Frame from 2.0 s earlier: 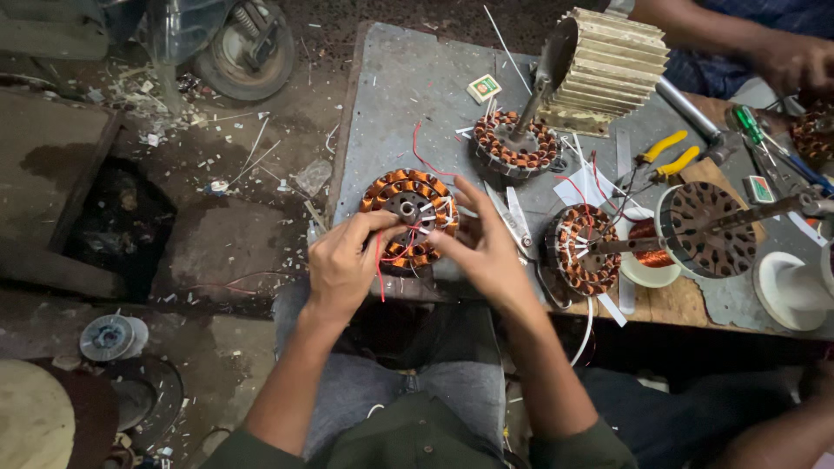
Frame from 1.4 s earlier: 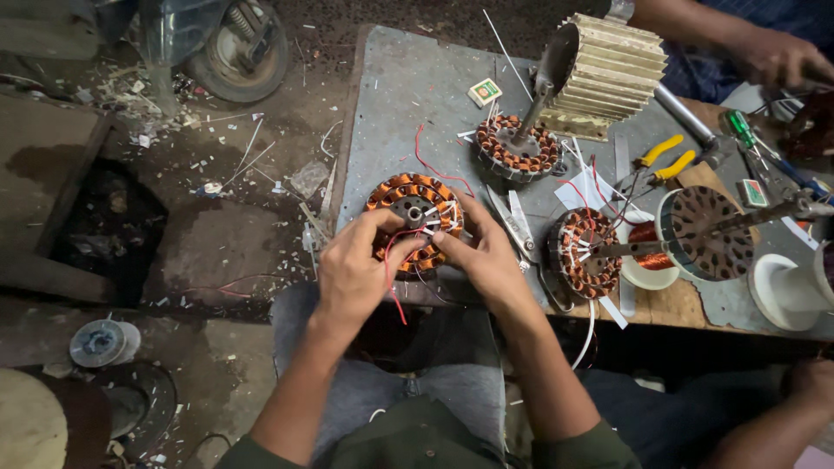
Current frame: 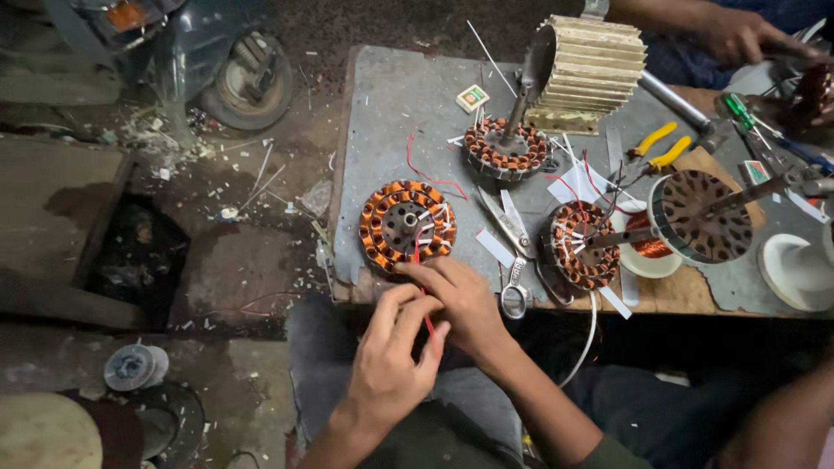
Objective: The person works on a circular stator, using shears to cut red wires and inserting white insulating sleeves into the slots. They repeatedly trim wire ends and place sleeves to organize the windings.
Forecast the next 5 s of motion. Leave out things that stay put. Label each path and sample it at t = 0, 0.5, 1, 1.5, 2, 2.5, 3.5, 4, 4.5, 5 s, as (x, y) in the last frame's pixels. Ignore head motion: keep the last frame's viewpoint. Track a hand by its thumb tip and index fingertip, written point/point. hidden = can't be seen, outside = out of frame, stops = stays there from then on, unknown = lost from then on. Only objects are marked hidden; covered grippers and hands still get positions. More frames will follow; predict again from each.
large metal shears: (517, 244) (517, 244) (522, 251) (545, 276) (525, 260) (517, 256) (557, 238) (547, 215) (500, 273) (530, 259)
left hand: (448, 326)/(436, 295) (455, 226)/(466, 204) (451, 194)/(469, 186) (447, 187)/(462, 189) (468, 224)/(475, 215) (460, 237)/(474, 222) (481, 252)/(480, 213) (465, 239)/(471, 232) (456, 253)/(472, 237) (468, 245)/(472, 236)
right hand: (415, 296)/(402, 261) (515, 239)/(521, 208) (519, 312)/(510, 280) (546, 321)/(565, 271) (481, 323)/(528, 237) (479, 317)/(519, 237) (502, 265)/(549, 200) (501, 238)/(528, 199) (454, 324)/(508, 249) (496, 277)/(537, 224)

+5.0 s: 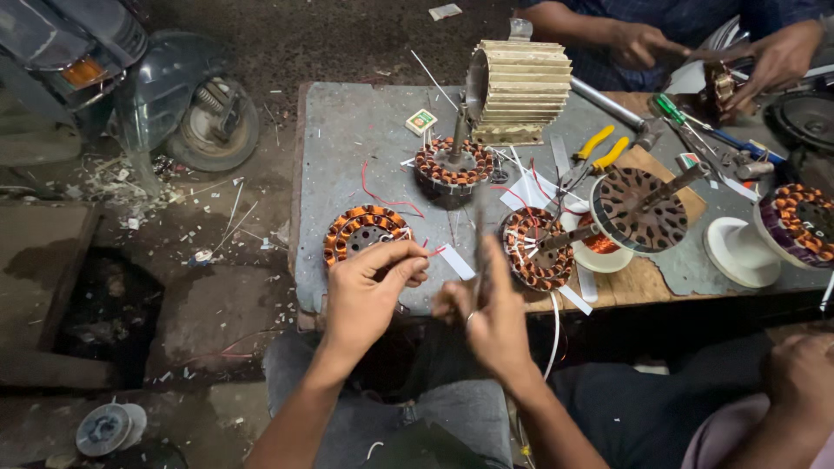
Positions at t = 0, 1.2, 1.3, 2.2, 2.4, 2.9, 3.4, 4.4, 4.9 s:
stator with bright orange windings: (367, 245) (367, 245) (367, 245) (367, 245) (367, 245) (367, 245) (367, 245) (373, 249) (367, 120)
large metal shears: (480, 267) (450, 281) (448, 273) (517, 243) (471, 284) (442, 278) (486, 260) (467, 263) (453, 233)
left hand: (418, 260)/(422, 251) (412, 266)/(419, 250) (408, 269)/(415, 253) (415, 267)/(424, 249) (411, 261)/(410, 246) (405, 275)/(413, 264) (411, 261)/(410, 250) (390, 247)/(385, 231) (361, 72)/(361, 67)
right hand: (453, 288)/(486, 233) (414, 335)/(458, 257) (419, 315)/(454, 248) (444, 266)/(488, 235) (423, 332)/(467, 247) (417, 319)/(452, 256) (457, 304)/(496, 242) (452, 303)/(474, 248) (489, 274)/(489, 256)

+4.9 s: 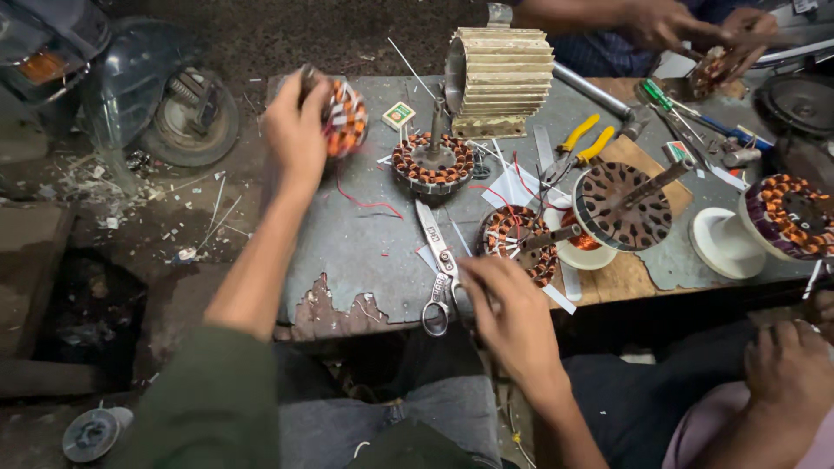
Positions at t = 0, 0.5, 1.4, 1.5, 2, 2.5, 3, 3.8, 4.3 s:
stator with bright orange windings: (334, 120) (346, 103) (353, 102) (353, 102) (357, 102) (358, 121) stops
stator with copper windings and shaft: (433, 163) (412, 160) (341, 250) (347, 250) (354, 248) stops
loose red lead wire: (358, 203) (358, 203) (358, 203) (358, 203) (358, 203) (378, 190) (278, 382) (255, 437) (434, 329)
left hand: (324, 69)/(324, 62) (348, 41)/(333, 24) (375, 75)/(354, 40) (377, 77)/(350, 39) (379, 104)/(332, 5) (235, 306)/(252, 307) (252, 353)/(282, 363) (275, 431)/(293, 427) (411, 351)/(433, 335)
right hand: (467, 282)/(466, 262) (421, 119)/(431, 104) (358, 244)/(340, 221) (362, 241)/(344, 221) (380, 207)/(388, 199) (414, 219)/(421, 208) (433, 343)/(441, 326) (546, 110)/(558, 117) (476, 367)/(467, 370)

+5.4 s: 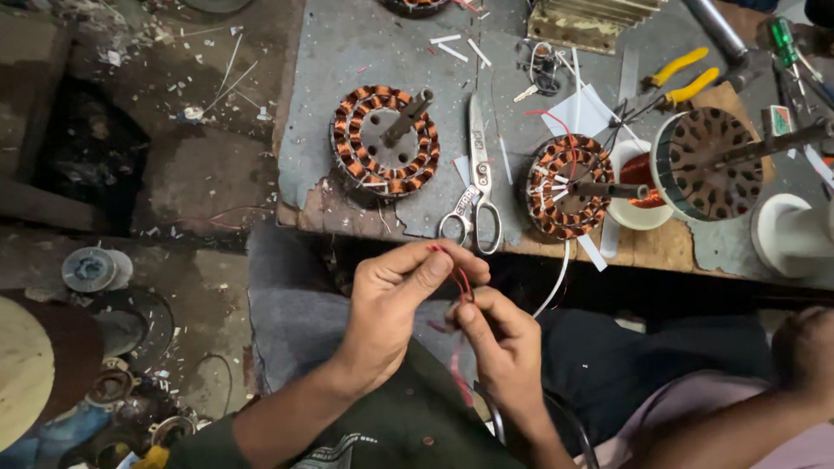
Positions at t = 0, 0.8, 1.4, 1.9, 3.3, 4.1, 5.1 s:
large metal shears: (480, 175) (480, 175) (480, 175) (482, 179) (486, 263) (462, 308) (466, 293)
loose red lead wire: (461, 280) (392, 250) (352, 248) (418, 283) (422, 280) (451, 270) (444, 265)
left hand: (442, 255)/(466, 253) (308, 192)/(332, 192) (343, 246)/(362, 246) (410, 288)/(413, 281) (413, 287)/(416, 276) (423, 280)/(438, 260) (429, 272)/(432, 261)
right hand: (461, 310)/(451, 315) (459, 298)/(446, 319) (478, 248)/(488, 225) (481, 213)/(502, 191) (514, 279)/(463, 253) (416, 362)/(471, 284) (442, 306)/(482, 251)

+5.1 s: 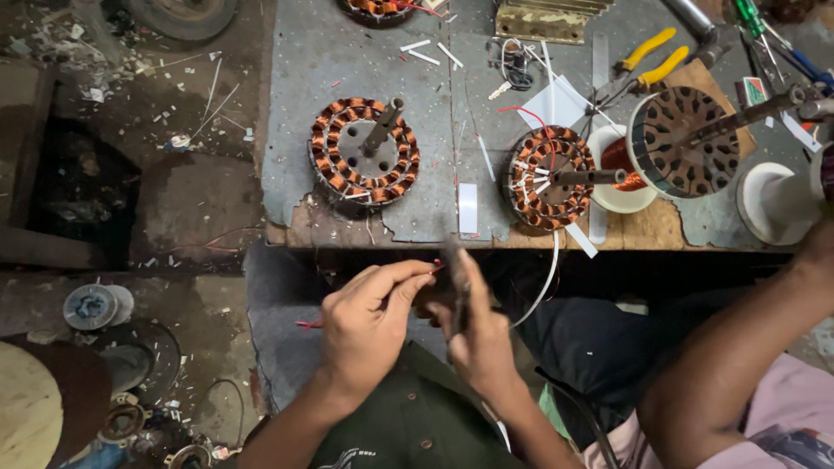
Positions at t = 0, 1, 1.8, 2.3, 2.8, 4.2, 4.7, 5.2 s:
large metal shears: (460, 293) (517, 261) (450, 294) (538, 282) (452, 315) (464, 166) stops
loose red lead wire: (431, 267) (432, 274) (419, 261) (436, 278) (427, 273) (424, 274) (422, 297) (326, 314)
left hand: (418, 275)/(419, 264) (429, 287)/(434, 276) (416, 290)/(425, 282) (440, 293)/(436, 279) (408, 298)/(421, 268) (426, 293)/(429, 288) (418, 319)/(415, 315) (354, 335)/(365, 327)
right hand: (437, 308)/(471, 249) (456, 281)/(497, 248) (444, 321)/(467, 266) (463, 288)/(518, 257) (421, 374)/(457, 280) (439, 317)/(439, 272) (510, 223)/(517, 206) (407, 342)/(394, 321)

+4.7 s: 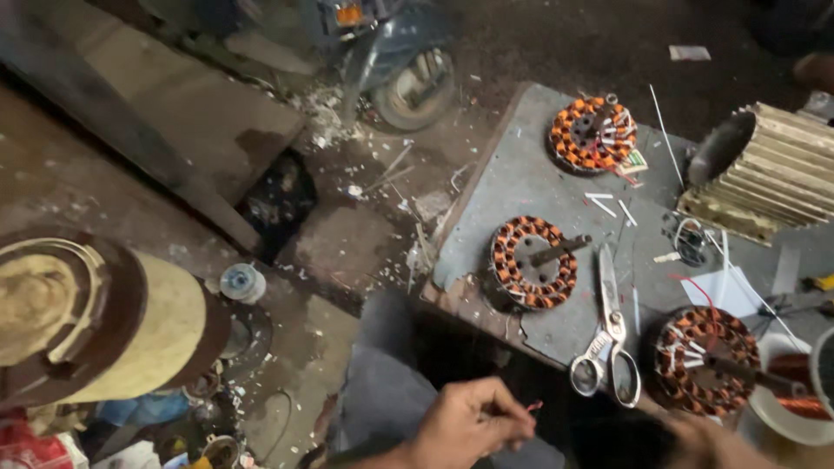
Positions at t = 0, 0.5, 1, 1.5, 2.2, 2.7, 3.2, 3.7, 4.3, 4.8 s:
stator with copper windings and shaft: (534, 262) (534, 262) (534, 262) (534, 262) (524, 279) stops
loose red lead wire: (532, 409) (445, 378) (413, 358) (398, 232) (425, 289) (445, 331) (537, 376) (540, 340) (541, 343) (533, 339)
left hand: (521, 427)/(518, 423) (456, 411)/(466, 409) (428, 387)/(435, 387) (421, 240)/(432, 238) (466, 251)/(475, 264) (451, 260)/(461, 265) (520, 376)/(527, 363) (543, 343)/(552, 332) (540, 345)/(551, 333) (544, 338)/(550, 329)
right hand: (650, 382)/(664, 369) (510, 443)/(508, 415) (611, 364)/(619, 353) (585, 332)/(601, 324) (571, 344)/(564, 333) (519, 368)/(507, 342) (567, 368)/(582, 359) (570, 369)/(579, 367) (577, 358)/(575, 353) (541, 365)/(550, 358)

